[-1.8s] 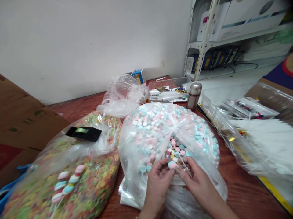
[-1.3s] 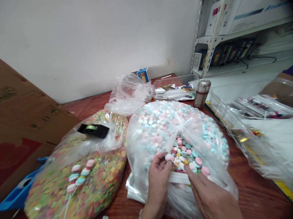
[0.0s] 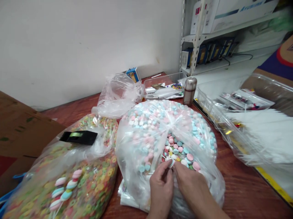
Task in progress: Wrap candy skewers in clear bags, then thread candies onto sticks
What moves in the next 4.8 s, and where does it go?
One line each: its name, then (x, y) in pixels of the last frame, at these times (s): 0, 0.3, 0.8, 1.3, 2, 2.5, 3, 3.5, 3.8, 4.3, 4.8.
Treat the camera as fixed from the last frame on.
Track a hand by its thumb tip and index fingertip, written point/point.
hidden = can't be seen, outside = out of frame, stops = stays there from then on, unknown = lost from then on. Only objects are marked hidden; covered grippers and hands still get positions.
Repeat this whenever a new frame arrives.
white candy skewer stick: (174, 165) (177, 158) (175, 158) (181, 158) (180, 160) (180, 161) (178, 162) (172, 163) (176, 164) (173, 145) (180, 158)
pink and blue marshmallow: (171, 163) (179, 158) (176, 158) (182, 158) (181, 161) (180, 162) (179, 162) (172, 163) (177, 165) (174, 145) (181, 159)
yellow gummy ring: hidden hidden hidden hidden (169, 155) (172, 157) (175, 159) (168, 160) (173, 162) (175, 159) (176, 155)
left hand: (173, 171)/(172, 161) (162, 155)/(169, 149) (163, 152)/(166, 152) (165, 158)/(170, 149) (171, 157)/(171, 154) (174, 158)/(174, 154) (175, 159)/(173, 151) (168, 159)/(167, 157) (174, 163)/(174, 163) (174, 155)/(179, 151) (176, 152)/(177, 151)
right hand: (181, 169)/(177, 172) (188, 164)/(185, 166) (183, 161)/(182, 167) (187, 163)/(189, 170) (186, 165)/(190, 173) (187, 168)/(188, 172) (185, 169)/(182, 173) (185, 175)/(183, 181) (182, 170)/(176, 172) (180, 151)/(175, 152) (181, 163)/(179, 163)

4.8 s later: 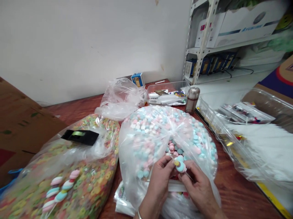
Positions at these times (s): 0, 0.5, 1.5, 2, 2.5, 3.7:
white candy skewer stick: (180, 166) (190, 157) (182, 180) (184, 182) hidden (183, 170)
pink and blue marshmallow: (181, 167) (190, 156) (184, 182) (185, 184) hidden (187, 172)
yellow gummy ring: (177, 163) (189, 150) (181, 178) (182, 180) hidden (182, 170)
blue and white marshmallow: hidden (179, 166) (166, 158) (169, 160) (170, 161) (178, 167)
left hand: (177, 159)/(178, 159) (177, 164)/(179, 161) (170, 159)/(166, 155) (173, 164)/(169, 156) (173, 166)/(171, 159) (167, 170)/(170, 173)
right hand: (181, 171)/(179, 171) (183, 165)/(181, 161) (188, 195)/(185, 204) (189, 195)/(186, 198) unknown

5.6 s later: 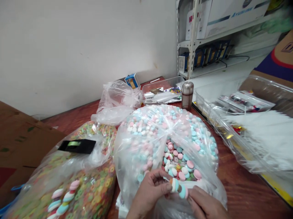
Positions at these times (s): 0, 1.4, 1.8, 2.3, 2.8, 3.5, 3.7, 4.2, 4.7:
white candy skewer stick: (178, 187) hidden (187, 178) (195, 188) (181, 177) (186, 189) (189, 182) (181, 177) (178, 174)
pink and blue marshmallow: hidden hidden (193, 183) (202, 195) (186, 181) (192, 196) (195, 188) (185, 181) (181, 178)
yellow gummy ring: hidden hidden (188, 179) (196, 189) (192, 189) (187, 189) (190, 182) hidden hidden
blue and white marshmallow: (175, 185) hidden (183, 174) (191, 182) (187, 182) (182, 183) (185, 175) (176, 170) (174, 168)
orange gummy ring: (171, 182) hidden (178, 169) (186, 177) (182, 177) (177, 177) (180, 170) hidden hidden
left hand: (172, 184)/(171, 179) (161, 164)/(156, 153) (164, 168)/(166, 170) (157, 188)/(161, 185) (168, 182)/(172, 183) (164, 177)/(161, 170) (166, 185)/(169, 179) (170, 182)/(175, 183) (174, 185)/(178, 186)

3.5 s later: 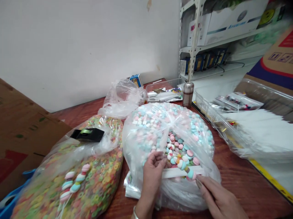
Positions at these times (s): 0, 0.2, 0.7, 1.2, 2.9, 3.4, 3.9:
white candy skewer stick: (186, 169) (189, 163) (182, 160) (180, 158) (174, 168) (177, 133) (171, 132)
pink and blue marshmallow: (191, 174) (193, 167) (185, 164) (182, 161) (177, 173) (178, 136) (172, 133)
yellow gummy ring: (187, 169) (190, 163) hidden hidden (174, 168) hidden hidden
blue and white marshmallow: (182, 165) (185, 158) (178, 156) (176, 153) (171, 164) (176, 131) (168, 128)
orange gummy ring: (178, 161) (181, 154) hidden hidden hidden (174, 127) (165, 126)
left hand: (167, 159)/(164, 154) (169, 166)/(172, 162) (172, 165)/(177, 166) (175, 167)/(178, 169) (166, 152)/(175, 163) (168, 139)/(170, 136) (169, 142)/(171, 133)
right hand: (201, 188)/(194, 180) (198, 179)/(193, 175) (190, 171)/(187, 177) (187, 168)/(183, 172) unknown

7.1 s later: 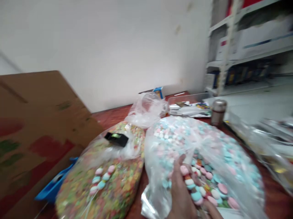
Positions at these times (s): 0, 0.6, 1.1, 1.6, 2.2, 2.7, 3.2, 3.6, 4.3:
white candy skewer stick: (191, 186) hidden hidden (98, 181) stops
white candy skewer stick: hidden hidden hidden (205, 203) (215, 208) (211, 183) (202, 189) (212, 184) (210, 191)
pink and blue marshmallow: (197, 198) hidden hidden (96, 189) stops
blue and white marshmallow: (190, 184) hidden hidden (97, 181) stops
white-topped marshmallow: hidden hidden hidden hidden hidden hidden (208, 182) (201, 178) (194, 174)

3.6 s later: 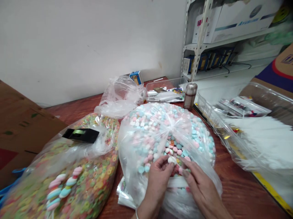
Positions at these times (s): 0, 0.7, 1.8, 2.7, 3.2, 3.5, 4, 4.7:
white candy skewer stick: (181, 163) (180, 168) (179, 159) (182, 172) (181, 172) (183, 169) stops
white-topped marshmallow: (172, 161) (166, 158) (185, 158) (184, 171) (182, 172) (184, 169) stops
left hand: (177, 162)/(174, 156) (169, 159)/(167, 153) (165, 165)/(167, 153) (170, 162)/(170, 165) (174, 168)/(176, 166) (167, 157)/(169, 159) (166, 155)/(165, 155) (166, 170)/(169, 170)
right hand: (188, 174)/(181, 160) (203, 187)/(189, 171) (200, 175)/(189, 164) (205, 190)/(190, 177) (199, 187)/(188, 178) (199, 181)/(189, 174) (197, 181)/(189, 175) (196, 181)/(190, 179)

